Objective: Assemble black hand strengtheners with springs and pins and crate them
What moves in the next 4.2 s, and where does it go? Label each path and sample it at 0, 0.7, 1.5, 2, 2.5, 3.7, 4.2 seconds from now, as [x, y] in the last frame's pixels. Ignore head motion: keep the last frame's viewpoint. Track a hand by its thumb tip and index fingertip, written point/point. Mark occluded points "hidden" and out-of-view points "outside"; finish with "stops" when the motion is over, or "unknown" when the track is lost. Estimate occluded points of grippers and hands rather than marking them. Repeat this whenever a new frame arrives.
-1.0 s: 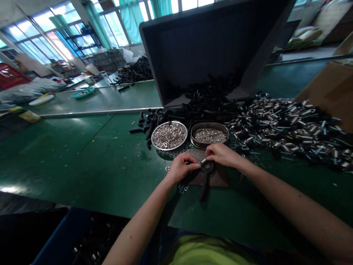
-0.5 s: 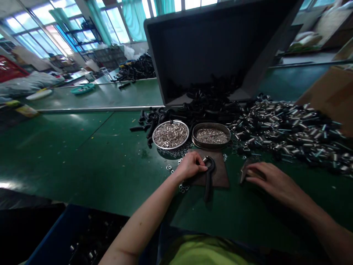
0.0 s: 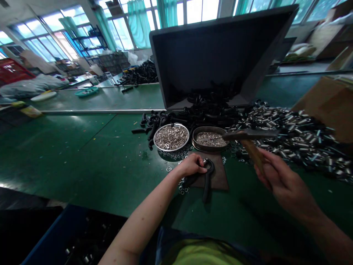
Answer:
wooden-handled hammer: [256, 156] [231, 168] [225, 177] [260, 181] stops
black hand strengthener: [202, 175] [204, 176] [199, 178] [154, 178] [119, 189] stops
black strengthener handle: hidden hidden hidden hidden hidden [169, 166] [171, 176]
left hand: [207, 172]/[202, 167] [204, 175]/[200, 165] [194, 180]/[193, 176] [150, 179]/[149, 176] [153, 156]/[152, 154] [175, 164]/[174, 156] [169, 175]/[175, 174]
right hand: [260, 165]/[252, 151] [233, 169]/[225, 160] [233, 181]/[222, 170] unknown

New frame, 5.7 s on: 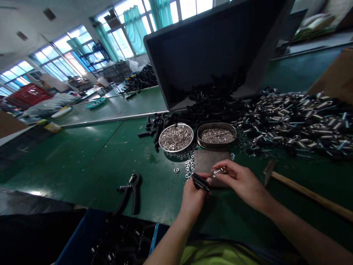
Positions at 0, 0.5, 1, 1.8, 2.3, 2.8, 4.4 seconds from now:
black strengthener handle: [201, 183] [207, 190] [184, 202] [196, 191] [202, 185] [198, 191] [200, 176]
metal spring with adjuster screw: [218, 172] [213, 173] [187, 181] [196, 170] [205, 170] [201, 170] [196, 164]
left hand: [212, 180]/[211, 179] [221, 185]/[216, 180] [195, 196]/[191, 198] [192, 172]/[203, 185] [210, 179]/[210, 184] [194, 169]/[208, 180] [203, 171]/[197, 171]
right hand: [216, 174]/[212, 170] [212, 175]/[207, 172] [183, 171]/[181, 170] [198, 176]/[197, 178] [206, 180]/[202, 178] [250, 151]/[242, 149] [209, 169]/[208, 172]

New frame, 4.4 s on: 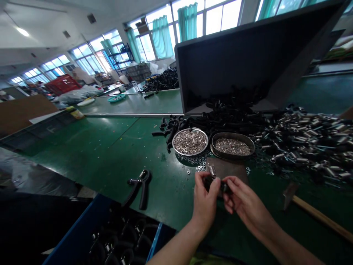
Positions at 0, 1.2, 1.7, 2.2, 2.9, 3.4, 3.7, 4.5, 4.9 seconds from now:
wooden-handled hammer: [320, 216] [320, 216] [320, 216] [320, 216] [320, 216] [320, 216] [320, 216] [320, 216] [332, 218]
black strengthener handle: [215, 185] [222, 185] [222, 186] [224, 187] [225, 187] [216, 189] [219, 190] [226, 189] [225, 188]
metal spring with adjuster screw: [212, 172] [227, 176] [229, 176] [230, 177] [230, 177] [216, 167] [221, 169] [234, 181] [234, 180]
left hand: [219, 181]/[211, 179] [230, 199]/[220, 179] [229, 198]/[220, 179] [229, 199]/[224, 175] [230, 199]/[225, 175] [206, 168]/[214, 174] [213, 172]/[219, 175] [232, 203]/[224, 180] [233, 203]/[223, 181]
right hand: [226, 180]/[223, 183] [206, 145]/[201, 144] [223, 172]/[224, 176] [228, 164]/[226, 166] [233, 144]/[230, 146] [228, 178]/[228, 179] [227, 178]/[229, 182] [258, 188]/[255, 181] [318, 217]/[320, 220]

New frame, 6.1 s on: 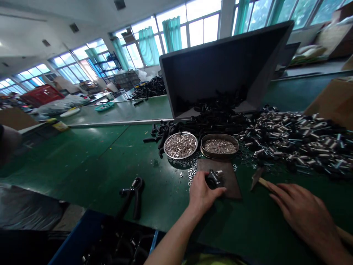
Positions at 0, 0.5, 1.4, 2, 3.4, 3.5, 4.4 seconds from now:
wooden-handled hammer: [290, 199] [285, 192] [285, 192] [285, 192] [285, 192] [285, 192] hidden
black strengthener handle: [212, 180] [223, 190] [225, 198] [226, 213] [217, 197] stops
black hooked strengthener handle: hidden hidden [188, 174] [207, 190] [202, 186] stops
left hand: [225, 190]/[210, 175] [177, 145]/[175, 142] [198, 180]/[194, 175] [229, 202]/[218, 187] [202, 167]/[197, 156] [187, 155]/[186, 151] [180, 146]/[180, 146]
right hand: [273, 198]/[267, 184] [225, 178]/[223, 176] [228, 180]/[223, 179] [222, 188]/[217, 190] [214, 170]/[217, 175] [208, 160]/[207, 163] [192, 145]/[191, 145]

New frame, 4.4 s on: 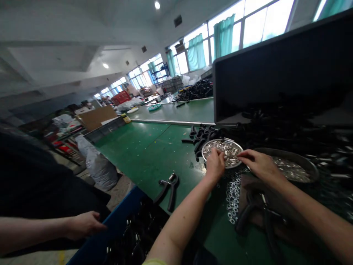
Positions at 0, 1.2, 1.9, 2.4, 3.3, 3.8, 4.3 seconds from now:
black strengthener handle: [270, 232] [269, 232] [269, 232] [265, 234] [246, 210] [242, 205] [242, 205]
black hooked strengthener handle: [247, 209] [250, 197] [249, 198] [250, 201] [269, 226] stops
left hand: [222, 154]/[222, 155] [258, 201]/[256, 202] [256, 211]/[263, 206] [251, 214]/[263, 206] [272, 215]/[267, 204] [271, 170]/[270, 169] [279, 168]/[276, 168]
right hand: [239, 157]/[236, 157] [336, 234]/[328, 217] [310, 215]/[290, 198] [341, 256]/[315, 228] [291, 174]/[290, 177] [279, 168]/[280, 169] [293, 166]/[289, 169]

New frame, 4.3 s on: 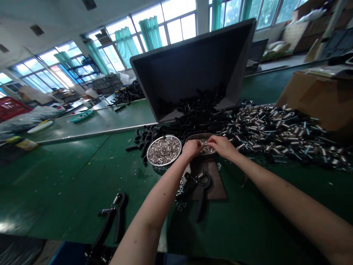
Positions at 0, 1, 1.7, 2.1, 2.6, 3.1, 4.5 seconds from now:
wooden-handled hammer: [245, 181] [245, 181] [245, 181] [248, 190] [218, 177] [222, 185] [265, 183]
left hand: [203, 148]/[202, 148] [192, 182]/[190, 183] [199, 183]/[199, 182] [200, 184]/[197, 178] [200, 184]/[196, 178] [195, 193]/[187, 183] [143, 170]/[143, 168]
right hand: [209, 144]/[208, 146] [204, 172]/[204, 172] [251, 190]/[249, 180] [260, 184]/[255, 180] [232, 175]/[223, 160] [238, 183]/[227, 165] [250, 181]/[245, 175]

